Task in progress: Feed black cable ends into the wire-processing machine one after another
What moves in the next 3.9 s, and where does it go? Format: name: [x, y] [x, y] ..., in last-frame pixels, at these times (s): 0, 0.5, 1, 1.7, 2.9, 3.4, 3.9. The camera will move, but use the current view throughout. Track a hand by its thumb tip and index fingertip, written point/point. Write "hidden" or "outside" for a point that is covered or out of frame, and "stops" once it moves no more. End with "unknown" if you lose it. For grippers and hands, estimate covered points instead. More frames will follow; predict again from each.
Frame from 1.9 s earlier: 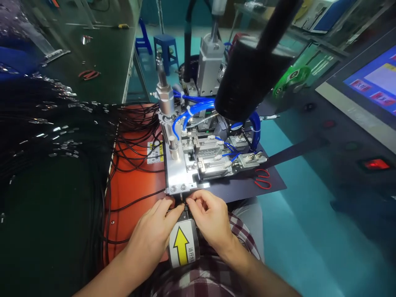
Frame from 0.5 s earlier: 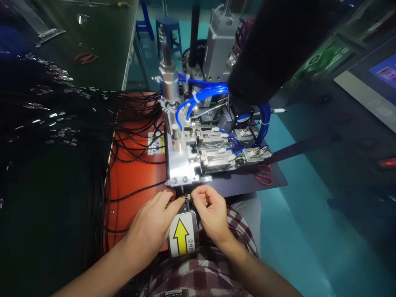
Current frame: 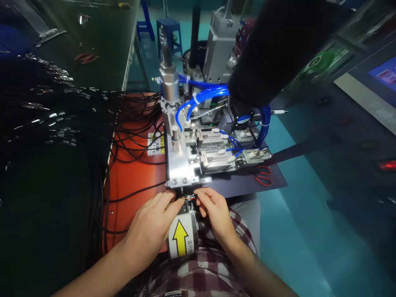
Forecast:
black cable with stripped colored wire ends: [187, 198] [186, 198] [187, 198] [185, 198] [176, 204] [177, 203] [159, 180]
left hand: [173, 210]/[184, 200] [172, 210]/[185, 200] [172, 210]/[184, 200] [167, 213]/[179, 204] [157, 229]/[162, 206] [155, 231]/[156, 205] [152, 204]/[154, 184]
right hand: [197, 192]/[195, 195] [199, 196]/[191, 194] [200, 194]/[195, 194] [191, 192]/[194, 201] [190, 195]/[192, 202] [198, 190]/[194, 197] [211, 197]/[207, 200]

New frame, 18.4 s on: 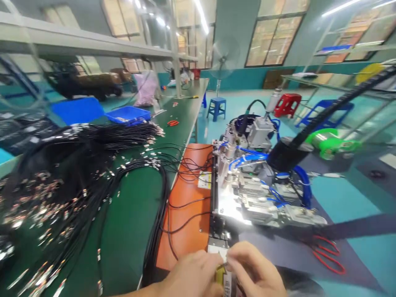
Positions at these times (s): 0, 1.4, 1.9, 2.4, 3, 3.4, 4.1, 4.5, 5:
black cable with stripped colored wire ends: [223, 265] [233, 238] [231, 237] [229, 236] [231, 237] [230, 239] [226, 235] stops
left hand: [221, 283]/[223, 269] [233, 237]/[232, 248] unknown

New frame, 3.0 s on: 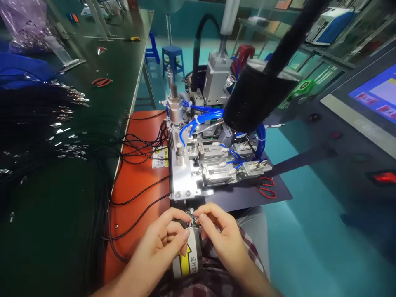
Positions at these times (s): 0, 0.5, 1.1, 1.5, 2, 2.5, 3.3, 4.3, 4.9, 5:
left hand: [192, 228]/[191, 225] [192, 227]/[187, 236] [190, 226]/[180, 235] [188, 225]/[180, 235] [187, 222]/[179, 233] [190, 225]/[181, 233] [186, 226]/[186, 235] [195, 227]/[189, 237] [189, 221]/[185, 229] [189, 222]/[186, 229]
right hand: [199, 214]/[194, 217] [202, 215]/[198, 221] [197, 224]/[193, 225] [196, 230]/[190, 225] [196, 235]/[187, 225] [197, 230]/[195, 231] [187, 233]/[189, 243] [192, 223]/[196, 231] [187, 225]/[191, 230] [187, 225]/[191, 228]

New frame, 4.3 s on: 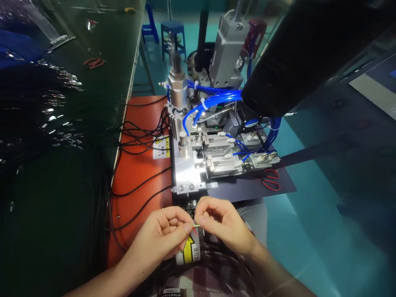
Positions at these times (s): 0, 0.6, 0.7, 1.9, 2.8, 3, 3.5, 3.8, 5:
black cable with stripped colored wire ends: [193, 225] [188, 218] [188, 218] [188, 218] [190, 220] [189, 217] [193, 204] [191, 219] [191, 213]
left hand: [199, 221]/[192, 230] [192, 215]/[188, 222] [192, 216]/[188, 223] [191, 215]/[188, 223] [194, 218]/[191, 226] [189, 217]/[190, 217] [181, 215]/[194, 206] [193, 224]/[195, 223] [192, 220]/[191, 215]
right hand: [195, 218]/[199, 225] [190, 219]/[194, 223] [190, 219]/[194, 221] [191, 220]/[193, 223] [197, 221]/[198, 229] [199, 211]/[201, 221] [199, 201]/[200, 207] [202, 216]/[200, 222] [201, 211]/[204, 219]

